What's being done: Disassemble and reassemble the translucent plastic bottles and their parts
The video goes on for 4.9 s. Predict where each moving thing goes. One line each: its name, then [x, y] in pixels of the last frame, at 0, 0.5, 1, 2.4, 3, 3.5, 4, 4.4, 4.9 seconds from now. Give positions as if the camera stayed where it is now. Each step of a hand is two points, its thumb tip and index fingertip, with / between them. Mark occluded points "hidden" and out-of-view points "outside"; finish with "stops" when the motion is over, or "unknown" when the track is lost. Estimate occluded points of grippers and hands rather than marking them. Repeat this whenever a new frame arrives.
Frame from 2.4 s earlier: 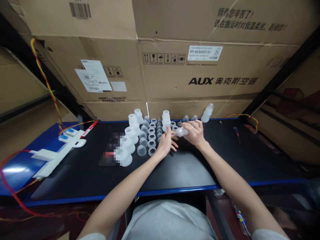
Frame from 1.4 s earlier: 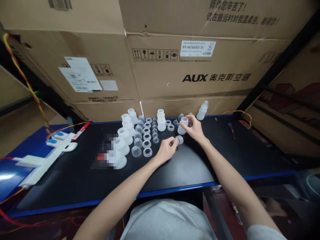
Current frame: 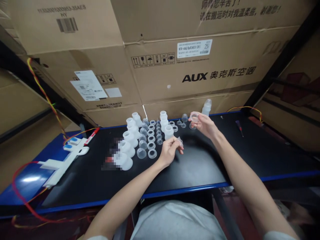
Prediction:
translucent screw ring: [194, 118] [179, 133] [176, 133] stops
clear bottle nipple: [180, 142] [186, 145] [178, 138] [185, 142] [187, 141] [183, 130] stops
translucent white bottle body: [206, 110] [206, 110] [206, 110] [206, 110] [206, 110] [206, 110] [206, 110] [206, 112] [192, 117]
clear dome cap: [209, 102] [209, 102] [209, 102] [209, 102] [209, 102] [209, 102] [209, 102] [210, 102] [184, 105]
translucent screw ring: [207, 105] [207, 105] [207, 105] [207, 105] [207, 105] [207, 105] [207, 105] [208, 107] [188, 110]
left hand: [181, 139]/[180, 147] [190, 149]/[185, 148] [180, 140]/[177, 141] [183, 146]/[183, 144] [184, 148]/[185, 145] [183, 148]/[184, 145] [183, 148]/[184, 145] [183, 147]/[184, 145] [179, 139]/[172, 126]
right hand: [196, 117]/[190, 117] [177, 136]/[177, 131] [178, 133]/[177, 130] [187, 145]/[185, 141] [190, 142]/[188, 140] [183, 131]/[183, 127] [193, 115]/[194, 112] [201, 117]/[202, 113] [196, 122]/[194, 120]

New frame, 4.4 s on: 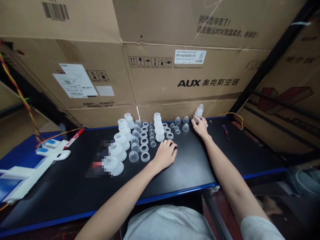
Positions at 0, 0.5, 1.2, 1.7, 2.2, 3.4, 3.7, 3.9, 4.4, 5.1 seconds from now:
translucent white bottle body: [198, 117] [186, 121] [191, 144] [195, 135] [185, 139] [183, 139] [183, 138] [189, 130] [183, 137] [181, 135]
clear dome cap: [201, 107] [179, 109] [177, 148] [176, 146] [174, 146] [172, 147] [170, 146] [180, 144] [191, 138] [208, 128]
translucent screw ring: [199, 111] [182, 113] [182, 146] [188, 134] [181, 134] [179, 134] [179, 133] [186, 125] [181, 128] [177, 133]
clear bottle nipple: hidden hidden hidden [184, 133] [178, 130] [176, 130] [176, 130] [183, 119] [179, 121] [173, 128]
left hand: [176, 150]/[177, 147] [173, 141]/[167, 128] [183, 152]/[181, 141] [181, 150]/[178, 142] [174, 151]/[176, 144] [176, 149]/[173, 146] [172, 148]/[169, 145] [177, 153]/[176, 135] [180, 158]/[186, 147] [179, 146]/[173, 130]
right hand: [193, 121]/[194, 117] [189, 125]/[187, 123] [194, 147]/[184, 140] [194, 143]/[189, 136] [180, 150]/[176, 139] [176, 146]/[176, 139] [176, 144]/[176, 137] [179, 134]/[181, 128] [172, 139]/[173, 132] [174, 143]/[174, 134]

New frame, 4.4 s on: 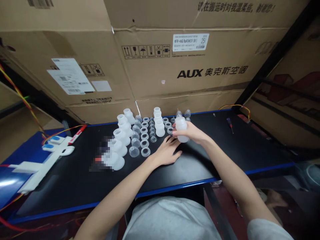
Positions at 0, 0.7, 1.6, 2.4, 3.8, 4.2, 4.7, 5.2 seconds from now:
translucent white bottle body: [182, 132] [181, 130] [167, 139] [167, 140] [168, 139] [167, 152] [169, 149] [162, 142]
clear dome cap: [192, 132] [210, 122] stops
translucent screw ring: [181, 123] [178, 127] [170, 134] [171, 135] [170, 136] [172, 141] [178, 124] [175, 136]
clear bottle nipple: [179, 115] [174, 122] [174, 132] [179, 126] hidden hidden hidden hidden
left hand: [181, 152]/[187, 141] [179, 141]/[173, 124] [174, 138]/[173, 131] [175, 138]/[172, 133] [176, 142]/[170, 128] [179, 148]/[180, 140] [177, 148]/[176, 143] [167, 141]/[165, 137]
right hand: [172, 133]/[173, 127] [174, 138]/[175, 129] [172, 135]/[175, 133] [179, 126]/[182, 124] [168, 140]/[167, 134] [173, 146]/[168, 138] [177, 127]/[176, 121] [174, 139]/[175, 136]

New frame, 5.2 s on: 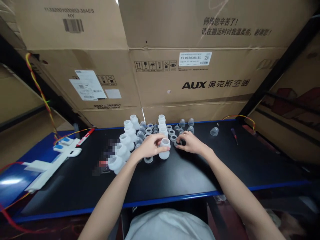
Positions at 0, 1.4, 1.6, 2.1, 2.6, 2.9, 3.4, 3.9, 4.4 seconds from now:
translucent white bottle body: [165, 149] [163, 144] stops
clear dome cap: [214, 131] hidden [205, 130] [201, 129] [201, 129] [199, 129] [199, 129] [197, 135] [196, 136]
left hand: [170, 148]/[168, 144] [166, 142]/[165, 134] [166, 141]/[165, 134] [183, 202]/[188, 185] [181, 205]/[187, 185] [182, 201]/[185, 186] [178, 173]/[178, 165] stops
right hand: [176, 147]/[178, 144] [206, 124]/[212, 118] [203, 123]/[208, 117] [206, 121]/[206, 121] [208, 121]/[207, 121] [200, 122]/[200, 119] [195, 127]/[196, 122] [193, 134]/[195, 130] [195, 131]/[195, 125]

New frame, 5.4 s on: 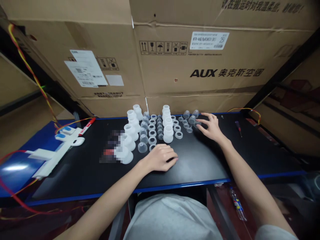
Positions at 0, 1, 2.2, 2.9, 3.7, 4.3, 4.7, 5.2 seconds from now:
translucent white bottle body: [168, 135] [168, 135] [168, 135] [168, 135] [170, 133] [178, 138] [185, 138] [187, 139]
translucent screw ring: [178, 135] [179, 135] [187, 141] [186, 149] [169, 127] [173, 131] [177, 132] [178, 134]
clear bottle nipple: [190, 130] [188, 126] [191, 139] [182, 149] [175, 137] [170, 129] [171, 130] [172, 132]
left hand: [177, 158]/[177, 159] [179, 144]/[180, 134] [188, 145]/[183, 137] [190, 157]/[184, 147] [171, 131]/[172, 123] [177, 134]/[175, 126] [174, 129]/[170, 127] [178, 135]/[173, 126]
right hand: [198, 124]/[196, 121] [193, 125]/[189, 125] [189, 140]/[189, 135] [180, 150]/[177, 130] [181, 139]/[177, 132] [177, 143]/[176, 131] [178, 139]/[180, 135] [184, 130]/[181, 133]

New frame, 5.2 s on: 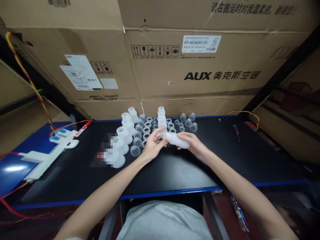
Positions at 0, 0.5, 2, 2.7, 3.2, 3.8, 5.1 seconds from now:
translucent white bottle body: [181, 142] [174, 135] [176, 144] [175, 140] [175, 140] [174, 135] [163, 149]
translucent screw ring: [171, 137] [163, 130] [165, 135] [165, 133] [163, 136] [161, 133] [169, 138]
clear bottle nipple: [165, 135] [158, 128] [161, 132] [160, 130] [158, 134] [156, 132] [171, 133]
left hand: [170, 139]/[166, 129] [161, 130]/[161, 125] [168, 135]/[165, 129] [163, 131]/[163, 127] [166, 136]/[165, 128] [157, 126]/[165, 132] [167, 136]/[169, 143]
right hand: [177, 134]/[175, 136] [176, 144]/[177, 130] [181, 131]/[172, 146] [179, 136]/[178, 149] [180, 132]/[174, 145] [181, 139]/[174, 139] [188, 125]/[189, 122]

